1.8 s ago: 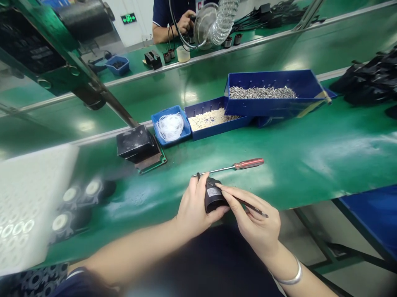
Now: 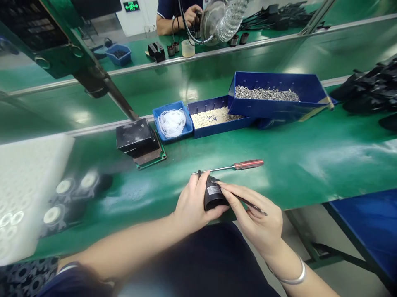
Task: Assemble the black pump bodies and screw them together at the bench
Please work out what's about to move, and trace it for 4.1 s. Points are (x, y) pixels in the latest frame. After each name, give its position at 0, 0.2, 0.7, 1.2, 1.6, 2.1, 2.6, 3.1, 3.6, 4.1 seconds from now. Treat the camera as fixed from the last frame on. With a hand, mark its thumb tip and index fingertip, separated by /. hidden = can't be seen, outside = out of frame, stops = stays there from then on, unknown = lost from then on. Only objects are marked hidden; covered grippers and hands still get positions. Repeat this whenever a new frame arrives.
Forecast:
black tweezers: (243, 200) (241, 201) (241, 194) (242, 196) (245, 205) (259, 192) (245, 199) (245, 199) (246, 199) (249, 200)
left hand: (226, 207)/(209, 171) (225, 207)/(210, 171) (227, 206)/(210, 171) (227, 207)/(210, 171) (226, 207)/(210, 170) (218, 206)/(217, 178) (217, 205)/(217, 185) (220, 204)/(217, 182) (221, 205)/(220, 183) (224, 209)/(221, 182)
right hand: (229, 195)/(223, 189) (227, 196)/(220, 188) (226, 192)/(219, 186) (227, 193)/(220, 187) (234, 200)/(228, 189) (243, 191)/(238, 183) (232, 197)/(224, 188) (230, 194)/(223, 187) (230, 194)/(224, 190) (236, 195)/(229, 190)

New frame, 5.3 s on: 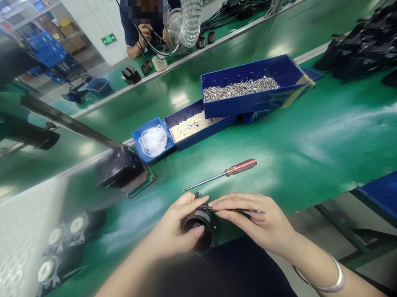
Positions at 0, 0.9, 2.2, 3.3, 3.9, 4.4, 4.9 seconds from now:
black pump body: (198, 228) (199, 234) (200, 235) (200, 241) (200, 233) (193, 228) (194, 224)
black tweezers: (236, 210) (234, 195) (236, 209) (241, 219) (251, 208) (248, 224) (241, 230)
left hand: (207, 227)/(212, 198) (209, 234)/(217, 208) (210, 242)/(217, 211) (210, 254)/(219, 218) (207, 245)/(212, 204) (203, 240)/(207, 203) (200, 228)/(206, 201)
right hand: (222, 210)/(211, 211) (223, 202)/(218, 208) (221, 214)/(212, 216) (226, 222)/(217, 222) (236, 207)/(229, 210) (238, 223)/(226, 219) (223, 222)/(211, 219)

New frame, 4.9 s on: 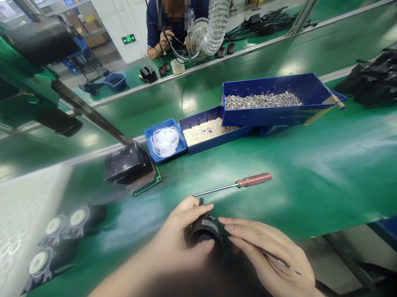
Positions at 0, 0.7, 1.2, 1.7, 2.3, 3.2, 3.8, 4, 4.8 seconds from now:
black pump body: (206, 236) (208, 233) (209, 237) (209, 239) (212, 240) (211, 239) (212, 241) (215, 241) (205, 232)
black tweezers: (262, 251) (251, 240) (246, 212) (260, 222) (246, 242) (237, 237) (239, 241) (239, 244) (277, 225)
left hand: (213, 242)/(219, 212) (221, 243)/(220, 212) (222, 244)/(221, 215) (219, 246)/(219, 212) (222, 254)/(215, 219) (236, 287)/(215, 226) (236, 290)/(217, 225) (238, 291)/(218, 224) (216, 241)/(217, 213)
right hand: (238, 238)/(228, 233) (232, 228)/(223, 225) (231, 213)/(226, 217) (242, 219)/(234, 215) (230, 235)/(218, 229) (224, 230)/(211, 228) (225, 234)/(214, 232) (225, 237)/(213, 232) (256, 221)/(254, 219)

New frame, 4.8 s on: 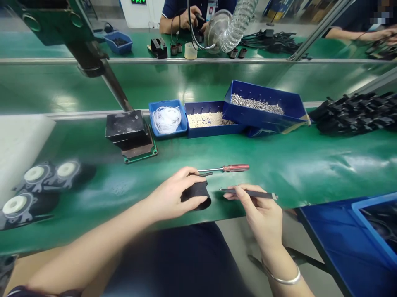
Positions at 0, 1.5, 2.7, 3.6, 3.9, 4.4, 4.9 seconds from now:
black pump body: (195, 194) (208, 177) stops
black tweezers: (249, 193) (237, 186) (237, 184) (235, 192) (235, 186) (242, 188) (239, 190)
left hand: (204, 199)/(208, 182) (225, 170)/(207, 169) stops
right hand: (236, 190)/(234, 189) (225, 188)/(234, 184) (224, 186)/(232, 183) (220, 193)/(227, 190) (222, 188)/(229, 184) (229, 188)/(240, 186) (226, 189)/(238, 188)

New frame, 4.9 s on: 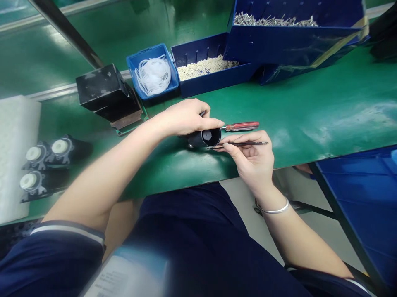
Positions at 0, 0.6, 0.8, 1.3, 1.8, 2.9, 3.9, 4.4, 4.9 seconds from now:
black pump body: (205, 137) (205, 139) (205, 138) (205, 138) (205, 139) (205, 139) (192, 151) stops
black tweezers: (241, 144) (237, 142) (238, 139) (242, 139) (240, 143) (241, 149) (233, 153) (231, 152) (236, 152)
left hand: (222, 125)/(203, 126) (222, 126)/(202, 127) (222, 127)/(201, 128) (222, 127)/(202, 129) (222, 127)/(202, 128) (224, 129)/(203, 132) (194, 153)/(195, 140) (194, 153)/(195, 139) (191, 153)/(190, 141)
right hand: (225, 146)/(239, 142) (221, 145)/(229, 141) (221, 145)/(232, 139) (226, 145)/(237, 138) (223, 146)/(232, 141) (237, 146)/(241, 148) (220, 156)/(226, 153) (219, 153)/(223, 152) (224, 154)/(230, 152)

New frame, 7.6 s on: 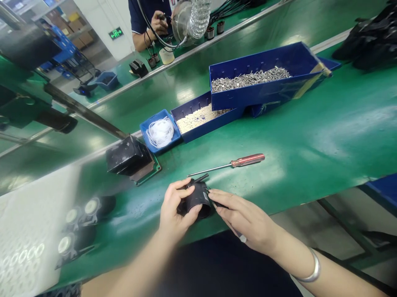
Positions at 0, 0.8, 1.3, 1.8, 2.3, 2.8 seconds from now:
black pump body: (197, 199) (195, 197) (194, 198) (195, 200) (180, 207) (184, 207)
black tweezers: (226, 214) (228, 189) (236, 182) (232, 195) (263, 184) (232, 229)
left hand: (198, 203)/(195, 189) (199, 205)/(196, 190) (198, 204)/(195, 189) (201, 205)/(196, 190) (167, 206)/(177, 196) (181, 197)/(185, 194)
right hand: (223, 214)/(214, 213) (219, 192)/(222, 194) (223, 185)/(232, 187) (220, 197)/(222, 200) (248, 182)/(254, 181) (226, 223)/(212, 224)

